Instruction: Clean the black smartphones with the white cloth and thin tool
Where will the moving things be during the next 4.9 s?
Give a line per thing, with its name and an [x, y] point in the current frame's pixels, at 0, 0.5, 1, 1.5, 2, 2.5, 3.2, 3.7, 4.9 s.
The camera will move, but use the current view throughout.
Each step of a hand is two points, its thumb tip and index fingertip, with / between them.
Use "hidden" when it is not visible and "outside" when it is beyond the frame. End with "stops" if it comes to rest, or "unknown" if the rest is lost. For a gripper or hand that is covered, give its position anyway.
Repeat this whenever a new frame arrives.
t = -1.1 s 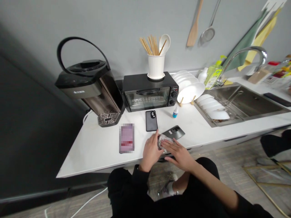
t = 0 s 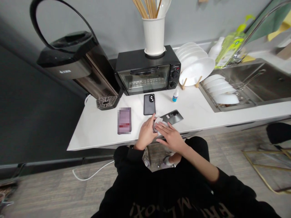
white cloth: [159, 124] [167, 116] [169, 116] [174, 115] [177, 115] [177, 115] [161, 123] [160, 122] [171, 116]
right hand: [158, 138]/[155, 125] [161, 130]/[161, 117] [163, 129]/[164, 117] [167, 125]/[167, 114] [170, 123]/[171, 112] [169, 125]/[172, 113] [157, 135]/[160, 118] [157, 133]/[160, 117] [160, 129]/[166, 113]

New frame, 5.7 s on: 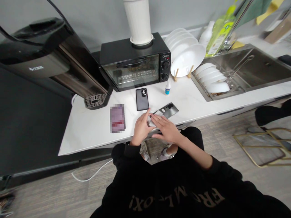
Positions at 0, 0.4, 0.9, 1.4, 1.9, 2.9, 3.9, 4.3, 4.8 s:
white cloth: [154, 119] [155, 116] [166, 110] [155, 117] [167, 109] [155, 117] [154, 119] [157, 119] [166, 111]
right hand: [154, 130]/[155, 112] [153, 125]/[155, 109] [156, 121]/[162, 106] [153, 132]/[154, 112] [156, 123]/[162, 106] [155, 128]/[157, 110] [156, 129]/[155, 114] [157, 127]/[158, 111] [158, 124]/[162, 108]

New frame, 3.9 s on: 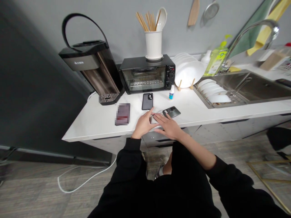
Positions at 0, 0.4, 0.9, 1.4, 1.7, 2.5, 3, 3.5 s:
white cloth: [156, 117] [158, 118] [168, 112] [163, 114] [159, 114] [172, 107] [172, 107] [175, 105]
left hand: [159, 124]/[155, 107] [158, 123]/[155, 107] [157, 123]/[154, 108] [158, 124]/[155, 113] [160, 119]/[158, 116] stops
right hand: [157, 127]/[157, 114] [158, 125]/[160, 112] [159, 122]/[165, 109] [161, 121]/[165, 107] [156, 123]/[158, 108] [166, 114]/[171, 99] [169, 114]/[172, 99] [168, 113]/[172, 99]

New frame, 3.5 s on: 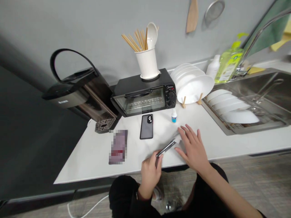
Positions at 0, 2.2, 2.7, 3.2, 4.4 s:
white cloth: [180, 139] [163, 146] [156, 153] [165, 148] [157, 152]
left hand: [160, 156]/[161, 152] [159, 157]/[160, 155] [157, 158]/[158, 161] [160, 157]/[160, 154] [159, 158]/[159, 159]
right hand: [172, 149]/[175, 130] [157, 172]/[159, 143] [156, 185]/[152, 154] [162, 167]/[161, 143] [155, 184]/[152, 153]

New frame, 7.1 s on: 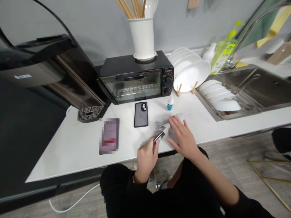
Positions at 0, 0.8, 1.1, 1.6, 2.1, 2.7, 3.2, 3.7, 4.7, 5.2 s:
white cloth: [171, 124] [169, 126] [160, 138] [164, 135] [161, 133] [171, 126] [158, 136] [157, 139] [169, 130] [153, 143]
right hand: [162, 145]/[164, 124] [160, 148]/[161, 126] [159, 156]/[158, 131] [162, 150]/[162, 127] [159, 152]/[158, 129] [161, 146]/[164, 122] [156, 161]/[155, 133] [158, 159]/[156, 133] [159, 151]/[162, 127] [155, 162]/[153, 135]

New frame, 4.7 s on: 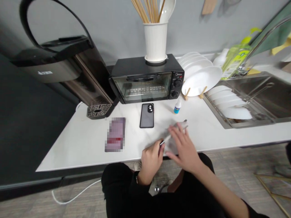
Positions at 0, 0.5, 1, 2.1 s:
white cloth: [175, 133] [158, 145] [173, 130] [158, 145]
right hand: [164, 154]/[168, 130] [160, 164]/[159, 137] [164, 151]/[166, 129] [158, 164]/[158, 138]

